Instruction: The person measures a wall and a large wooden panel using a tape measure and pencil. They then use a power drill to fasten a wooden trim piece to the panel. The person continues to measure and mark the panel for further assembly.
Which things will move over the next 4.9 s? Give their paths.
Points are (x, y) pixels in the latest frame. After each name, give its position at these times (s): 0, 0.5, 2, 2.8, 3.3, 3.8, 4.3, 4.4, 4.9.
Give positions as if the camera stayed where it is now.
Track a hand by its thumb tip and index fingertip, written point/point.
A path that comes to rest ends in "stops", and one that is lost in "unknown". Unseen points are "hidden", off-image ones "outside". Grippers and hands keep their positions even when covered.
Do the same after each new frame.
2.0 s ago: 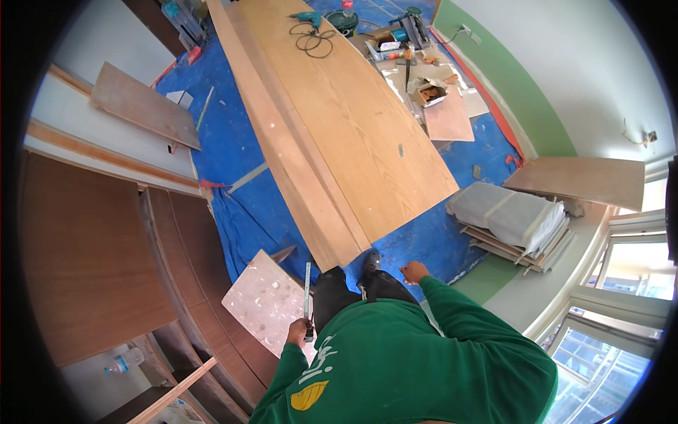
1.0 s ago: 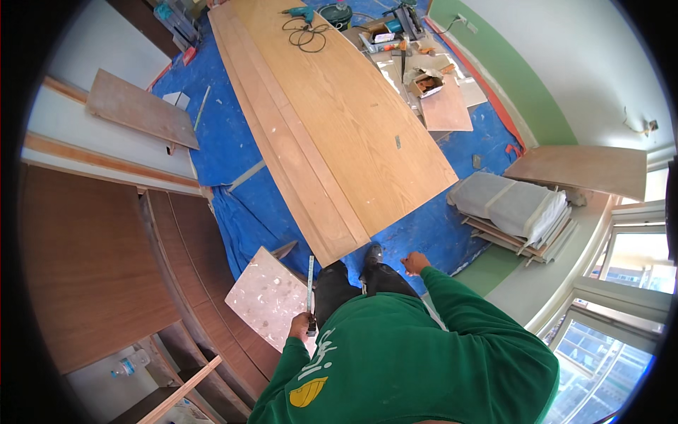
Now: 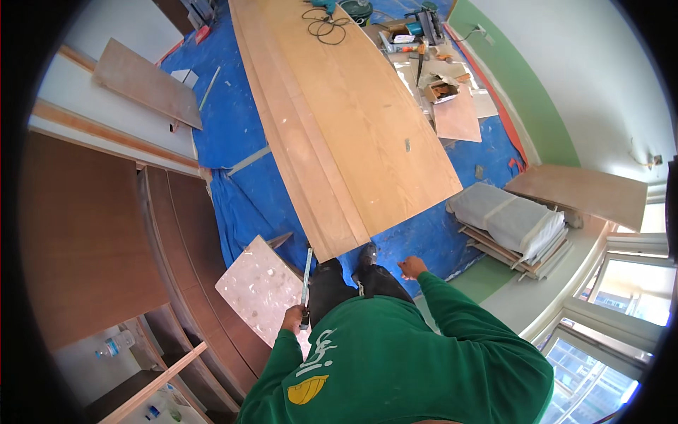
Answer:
yellow and black tape measure: (304, 317) (308, 319) (305, 325) (326, 260) (325, 260) stops
long plywood strip: (293, 122) (293, 122) (293, 122) (310, 203) (306, 193) (312, 198) (315, 208) (315, 208) (323, 215)
left hand: (303, 305)/(308, 310) (308, 308)/(311, 311) (302, 311)/(308, 316) (321, 245)/(327, 249) stops
right hand: (398, 263)/(403, 274) (400, 261)/(406, 274) (393, 257)/(399, 262) (373, 231)/(385, 221) stops

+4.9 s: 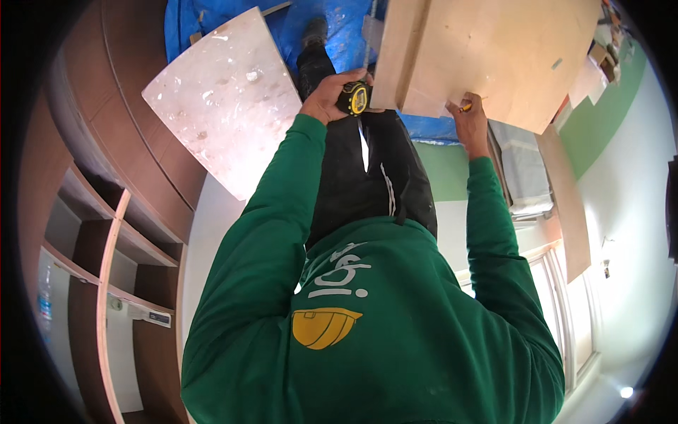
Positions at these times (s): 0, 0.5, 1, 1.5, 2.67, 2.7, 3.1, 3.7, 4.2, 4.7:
yellow and black tape measure: (355, 99) (304, 206) (298, 213) (287, 103) (265, 97) (265, 96) (272, 95) (275, 98) stops
yellow pencil: (465, 107) (416, 185) (388, 222) (435, 127) (438, 106) stops
long plywood strip: (436, 53) (459, 50) (459, 50) (459, 50) (431, 48) (430, 47) (428, 49) (428, 45) (430, 42) (429, 37)
left hand: (361, 68)/(368, 81) (323, 203)/(319, 198) (322, 205)/(300, 216) (305, 75)/(295, 93) (293, 83)/(278, 89) (293, 82)/(278, 88) (302, 81)/(286, 82) stops
right hand: (448, 102)/(463, 98) (400, 182)/(407, 177) (378, 206)/(386, 225) (411, 114)/(444, 110) (418, 90)/(443, 94) stops

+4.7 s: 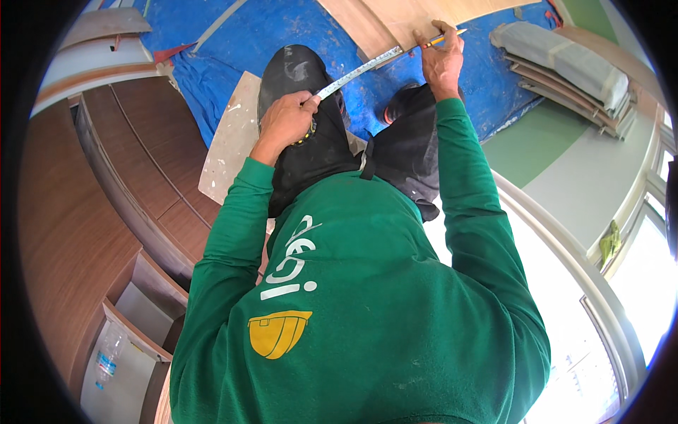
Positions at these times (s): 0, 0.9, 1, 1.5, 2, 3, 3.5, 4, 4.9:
yellow and black tape measure: (305, 128) (350, 79) (367, 77) (454, 65) (488, 68) outside outside outside outside
yellow pencil: (442, 38) (442, 55) (462, 55) (517, 82) (550, 23) hidden hidden hidden hidden
long plywood strip: (400, 18) outside stops
left hand: (317, 98)/(310, 111) (358, 49)/(359, 66) (377, 46)/(378, 66) (451, 30)/(460, 46) (482, 32)/(490, 47) outside outside stops
right hand: (414, 34)/(434, 25) (418, 54)/(434, 41) (436, 55)/(453, 38) (512, 78)/(508, 77) (556, 35)/(551, 37) unknown

